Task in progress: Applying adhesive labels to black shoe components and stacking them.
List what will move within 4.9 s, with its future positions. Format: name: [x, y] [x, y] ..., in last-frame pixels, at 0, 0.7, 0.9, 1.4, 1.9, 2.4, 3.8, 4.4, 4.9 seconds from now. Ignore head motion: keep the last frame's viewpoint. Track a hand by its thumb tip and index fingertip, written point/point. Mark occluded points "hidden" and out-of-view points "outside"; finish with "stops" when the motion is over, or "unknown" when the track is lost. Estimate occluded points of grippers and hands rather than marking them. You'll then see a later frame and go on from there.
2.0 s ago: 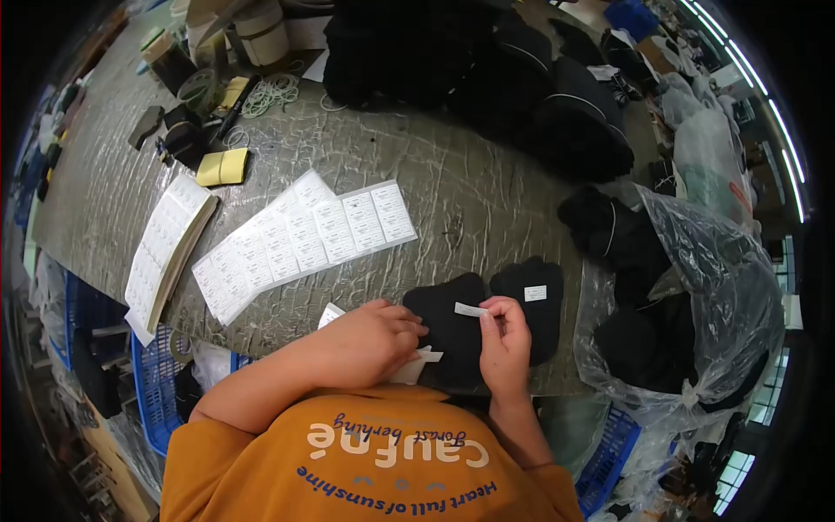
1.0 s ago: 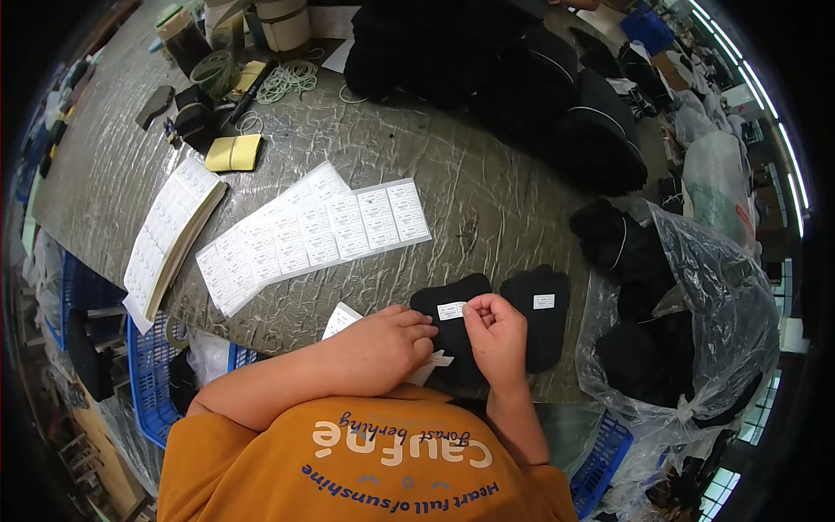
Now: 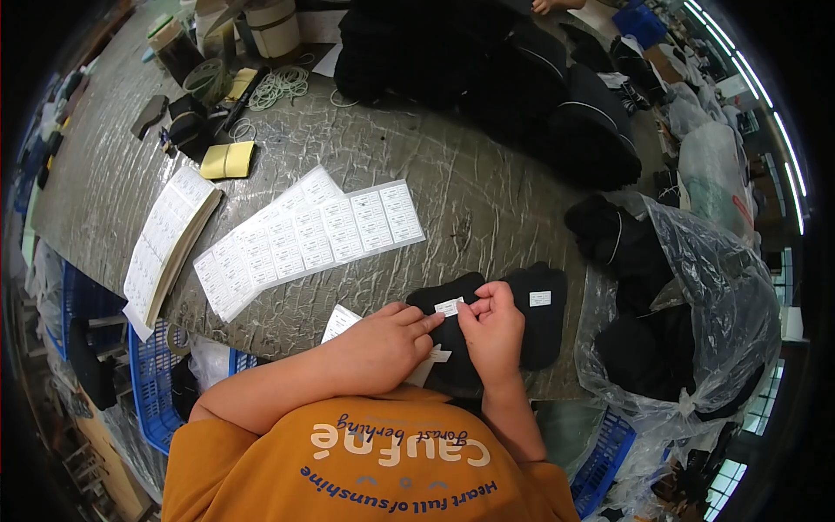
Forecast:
black fabric shoe piece: [451, 330] [457, 330] [479, 334] [540, 315] stops
small white printed label: [449, 308] [455, 308] [483, 312] [544, 305] stops
small white printed label: [440, 355] [436, 357] [434, 355] [443, 338] [461, 335] [457, 308] [455, 304] [450, 301] [443, 299]
left hand: [412, 367]/[410, 351] [404, 368]/[406, 356] [406, 362]/[407, 351] [420, 344]/[417, 338] [404, 324]/[385, 327] [425, 368]/[411, 351] [425, 363]/[411, 353] [416, 359]/[426, 331] [406, 347]/[398, 342]
right hand: [458, 306]/[476, 295] [478, 310]/[488, 307] [504, 312]/[514, 306] [493, 331]/[497, 317] [478, 334]/[485, 339] [470, 302]/[470, 304] [466, 301]/[482, 290] [472, 294]/[488, 280] [475, 287]/[482, 292]

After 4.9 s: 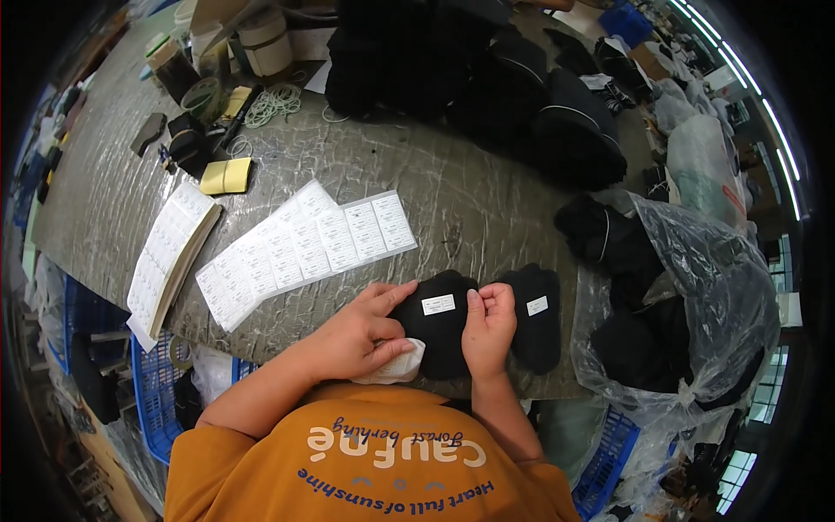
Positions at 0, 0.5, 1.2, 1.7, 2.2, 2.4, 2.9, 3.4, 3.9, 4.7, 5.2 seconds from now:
white label backing sheet: [394, 364] [394, 367] [392, 366] [394, 366] [401, 363] [405, 353] [407, 334] [406, 330] [388, 333] [392, 326] [387, 347]
black fabric shoe piece: [440, 326] [475, 329] [546, 321] [546, 324] [490, 310] [455, 300] [443, 290] [509, 303] [524, 308] [541, 296] [541, 296]
small white printed label: [438, 304] [475, 306] [545, 297] [545, 308] [496, 283] [454, 275] [441, 268] [505, 286] [532, 295] [548, 276] [548, 276]
left hand: [403, 351]/[396, 347] [404, 357]/[396, 349] [400, 354]/[387, 346] [399, 352]/[388, 344] [409, 342]/[399, 338] [407, 332]/[396, 336] [405, 323]/[395, 321] [392, 314]/[395, 312] [386, 310]/[375, 312] [386, 318]/[382, 304] [382, 335]/[354, 336]
right hand: [469, 291]/[476, 295] [511, 296]/[516, 295] [577, 300]/[574, 293] [574, 298]/[570, 290] [538, 292]/[527, 278] [500, 281]/[489, 263] [464, 279]/[468, 246] [527, 285]/[531, 257] [491, 342]/[534, 295] [409, 338]/[426, 300] [428, 350]/[435, 347]

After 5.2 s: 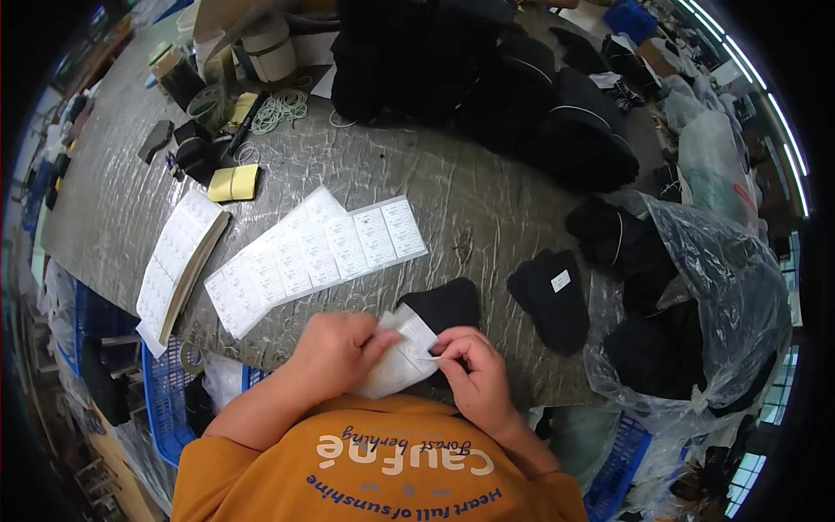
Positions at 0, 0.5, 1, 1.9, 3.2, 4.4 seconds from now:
small white printed label: [425, 358] [448, 317] stops
left hand: [391, 343]/[363, 343] [409, 372]/[402, 358] [411, 374]/[402, 361] [413, 377]/[407, 364] [404, 379]/[398, 367] [417, 382]/[405, 366]
right hand: [438, 358]/[445, 355] [461, 313]/[461, 313] [457, 314]/[458, 315] [455, 315]/[460, 306] [456, 318]/[467, 309] [459, 319]/[463, 323]

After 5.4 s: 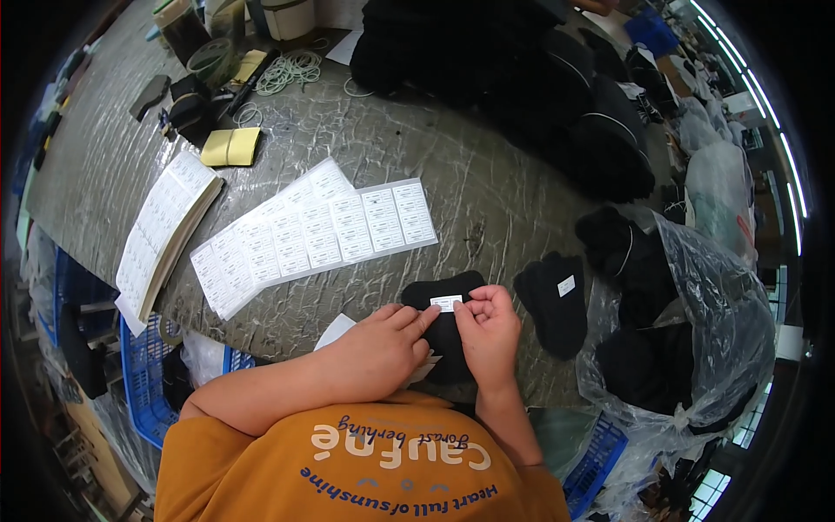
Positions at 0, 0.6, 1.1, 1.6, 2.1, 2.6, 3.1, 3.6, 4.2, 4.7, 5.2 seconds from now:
white label backing sheet: [385, 355] [385, 353] [395, 361] [406, 364] [406, 349] [382, 353] [410, 373] [415, 368] [394, 365] [389, 362] [388, 362]
black fabric shoe piece: [445, 328] [445, 328] [475, 322] [555, 309] stops
small white printed label: [446, 304] [445, 300] [478, 299] [565, 294] stops
small white printed label: hidden hidden hidden hidden [425, 345] [453, 306] [451, 331] [440, 337] [461, 323] [455, 309] [451, 305]
small white printed label: hidden hidden hidden hidden hidden [453, 322] [455, 347] [443, 361] [479, 375] [476, 352] [473, 349]
small white printed label: hidden hidden hidden hidden hidden [426, 359] [446, 365] [440, 367] stops
left hand: [411, 367]/[405, 351] [408, 363]/[406, 347] [402, 366]/[401, 353] [415, 350]/[417, 338] [395, 323]/[388, 321] [404, 366]/[397, 353] [421, 371]/[422, 358] [424, 364]/[429, 352] [409, 374]/[407, 363] [414, 370]/[408, 355] [416, 369]/[410, 353]
right hand: [456, 304]/[467, 300] [456, 302]/[477, 294] [504, 301]/[515, 303] [572, 301]/[583, 291] [441, 345]/[448, 344] [465, 308]/[466, 311] [460, 325]/[464, 327] [450, 344]/[454, 341] [471, 332]/[473, 336] [467, 308]/[468, 318] [463, 305]/[465, 314]

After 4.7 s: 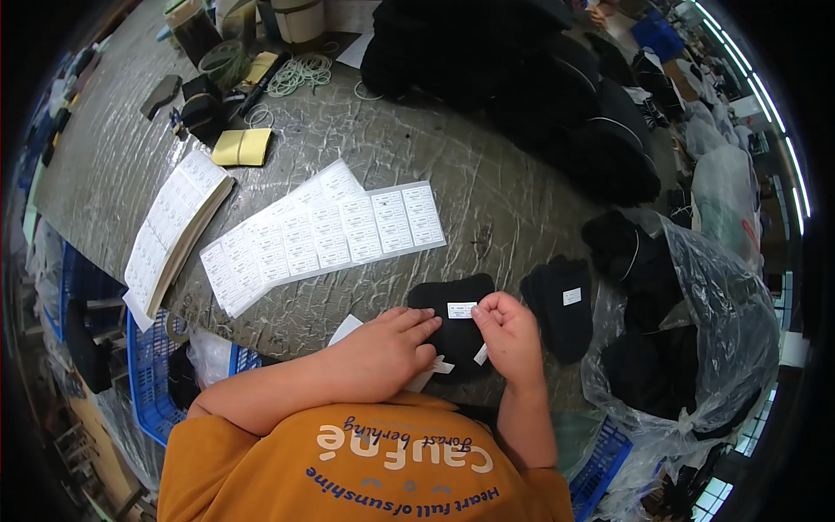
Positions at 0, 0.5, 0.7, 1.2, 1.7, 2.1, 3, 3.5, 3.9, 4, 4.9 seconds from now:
black fabric shoe piece: [455, 329] [455, 329] [455, 329] [455, 329] [455, 329] [455, 329] [463, 335] [562, 314] stops
small white printed label: [462, 311] [457, 307] [457, 306] [457, 303] [457, 303] [455, 302] [455, 317] [565, 298] stops
small white printed label: [481, 354] [478, 349] [478, 347] [475, 344] [470, 340] [482, 338] [500, 360] [600, 335] [598, 320] [602, 314] [455, 315]
small white printed label: [441, 367] [442, 366] [442, 366] [442, 360] [442, 359] [441, 359] [434, 334] [428, 335] [429, 337] [430, 340] [439, 361]
left hand: [420, 371]/[414, 355] [422, 370]/[416, 354] [422, 370]/[417, 354] [419, 365]/[418, 350] [416, 362]/[417, 347] [415, 362]/[414, 347] [413, 340]/[415, 329] [409, 344]/[406, 334] [409, 347]/[407, 335] [409, 349]/[408, 336] [412, 364]/[407, 351]
right hand: [473, 310]/[474, 320] [470, 307]/[471, 315] [470, 305]/[471, 315] [470, 303]/[471, 312] [468, 301]/[471, 310] [483, 302]/[493, 300] [488, 321]/[496, 325] [584, 301]/[588, 304] [599, 284]/[601, 292] [605, 290]/[609, 292] [463, 312]/[469, 296]

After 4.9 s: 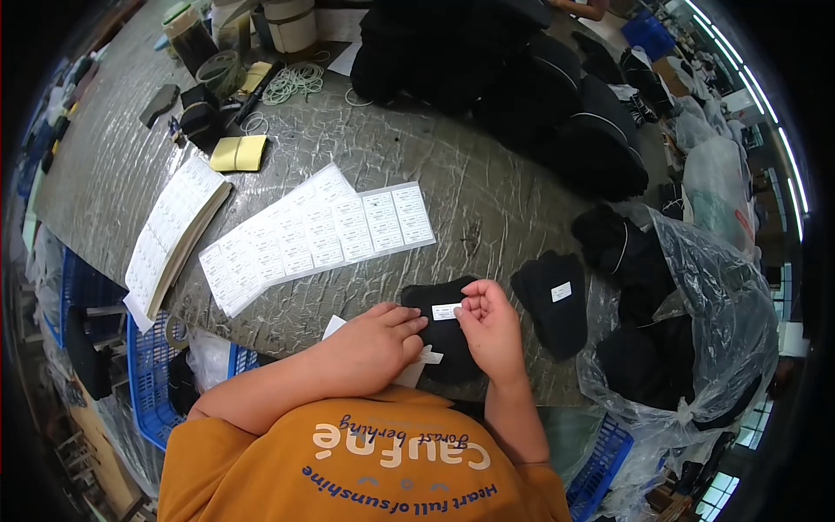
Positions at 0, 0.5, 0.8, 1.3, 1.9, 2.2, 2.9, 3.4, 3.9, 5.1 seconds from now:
black fabric shoe piece: [446, 330] [446, 330] [446, 330] [446, 330] [450, 327] [462, 325] [551, 304] stops
small white printed label: [446, 312] [446, 309] [446, 308] [446, 306] [449, 302] [464, 298] [562, 293] stops
small white printed label: [432, 358] [431, 358] [432, 352] [431, 350] [423, 354] [425, 354] [429, 331] [430, 336] [447, 308] [442, 303]
left hand: [406, 361]/[401, 348] [406, 360]/[401, 348] [404, 355]/[406, 344] [406, 353]/[405, 343] [399, 356]/[414, 334] [401, 354]/[418, 331] [406, 344]/[388, 335] [411, 339]/[387, 337] [408, 359]/[393, 344] [414, 348]/[424, 322]
right hand: [455, 310]/[461, 294] [454, 308]/[461, 290] [455, 307]/[465, 289] [460, 306]/[481, 283] [475, 300]/[485, 297] [489, 294]/[493, 282] [585, 286]/[593, 279] [440, 338]/[447, 335] [461, 305]/[463, 307] [449, 299]/[465, 290]

